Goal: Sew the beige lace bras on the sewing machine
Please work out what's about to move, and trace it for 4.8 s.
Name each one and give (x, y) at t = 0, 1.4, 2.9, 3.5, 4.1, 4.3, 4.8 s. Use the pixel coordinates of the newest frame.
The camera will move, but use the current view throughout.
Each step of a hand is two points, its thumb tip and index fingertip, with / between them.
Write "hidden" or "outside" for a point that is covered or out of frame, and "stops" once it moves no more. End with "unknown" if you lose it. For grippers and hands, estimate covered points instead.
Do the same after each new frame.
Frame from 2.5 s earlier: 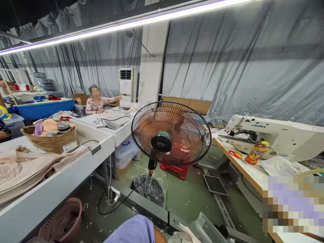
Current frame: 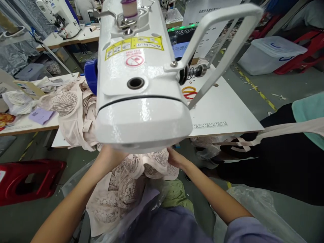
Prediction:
beige lace bra: (151, 164) (151, 170) (156, 169) (157, 167) (157, 178) stops
beige lace bra: (115, 196) (115, 196) (115, 196) (120, 187) (119, 197) (136, 215) (169, 203)
left hand: (134, 145)/(124, 149) (138, 150)/(135, 159) (142, 170)/(144, 156) (117, 194)/(116, 192) (111, 226)/outside (122, 204)/(122, 206) (154, 195)/(143, 206)
right hand: (166, 145)/(154, 142) (151, 152)/(167, 157) (168, 159)/(169, 165) (169, 161)/(171, 151) (134, 241)/(133, 212) outside (176, 221)/(175, 198)

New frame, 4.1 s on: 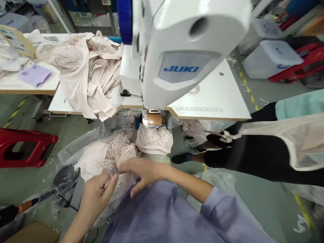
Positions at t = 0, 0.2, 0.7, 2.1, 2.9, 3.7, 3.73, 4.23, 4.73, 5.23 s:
beige lace bra: (115, 162) (140, 176) (187, 163) (165, 106) hidden (200, 74) (200, 72) (206, 52) (175, 100) (198, 96)
left hand: (113, 174)/(101, 190) (126, 156)/(124, 160) (156, 150)/(145, 159) (141, 113)/(134, 117) (149, 132)/(150, 121) (148, 113)/(136, 119) (147, 112)/(137, 118) (151, 105)/(143, 108) (140, 108)/(134, 112) (135, 109)/(134, 107)
right hand: (132, 187)/(131, 169) (132, 196)/(145, 189) (173, 168)/(172, 156) (161, 143)/(151, 139) (184, 141)/(179, 149) (161, 117)/(164, 122) (161, 116)/(164, 121) (160, 113)/(160, 113) (165, 127)/(153, 125) (179, 118)/(174, 115)

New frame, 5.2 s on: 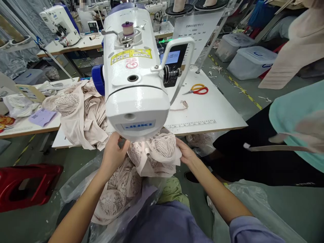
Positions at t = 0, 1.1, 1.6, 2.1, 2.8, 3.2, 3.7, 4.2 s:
beige lace bra: (153, 154) (160, 171) (154, 177) (150, 170) (148, 158) (149, 158) (147, 157) (156, 158)
left hand: (127, 141)/(125, 139) (148, 168)/(152, 168) (146, 166)/(144, 174) (141, 156)/(135, 162) (136, 140)/(137, 138) (127, 144)/(125, 142) (144, 172)/(139, 158) (134, 171)/(137, 159)
right hand: (171, 140)/(168, 137) (151, 177)/(158, 190) (152, 183)/(157, 189) (148, 156)/(151, 161) (147, 140)/(153, 145) (153, 141)/(159, 147) (159, 145)/(161, 151) (183, 151)/(185, 155)

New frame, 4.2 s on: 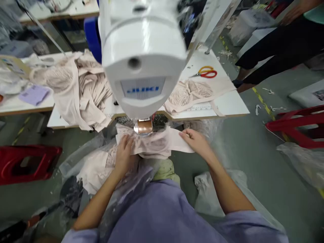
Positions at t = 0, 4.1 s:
beige lace bra: (101, 167) (154, 159)
left hand: (131, 153)/(134, 141) (144, 146)/(139, 151)
right hand: (181, 135)/(182, 139) (152, 143)/(156, 147)

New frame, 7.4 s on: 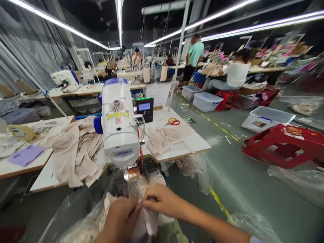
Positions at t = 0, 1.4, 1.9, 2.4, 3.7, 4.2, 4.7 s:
beige lace bra: (146, 206) (138, 182) (138, 186) (141, 181) (138, 183) (140, 185) (141, 188)
right hand: (143, 205)/(146, 207) (137, 169)/(140, 166) (150, 167)/(141, 171) (153, 169)/(150, 169) (135, 169)/(146, 170) (144, 172)/(153, 178) (149, 177)/(152, 184)

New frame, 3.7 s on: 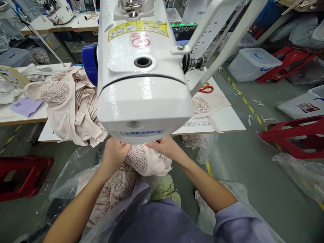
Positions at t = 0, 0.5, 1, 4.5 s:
beige lace bra: (110, 192) (110, 192) (110, 192) (157, 183)
right hand: (144, 143)/(158, 145) (155, 147)/(163, 153) (160, 153)/(162, 159) (153, 167)/(157, 168)

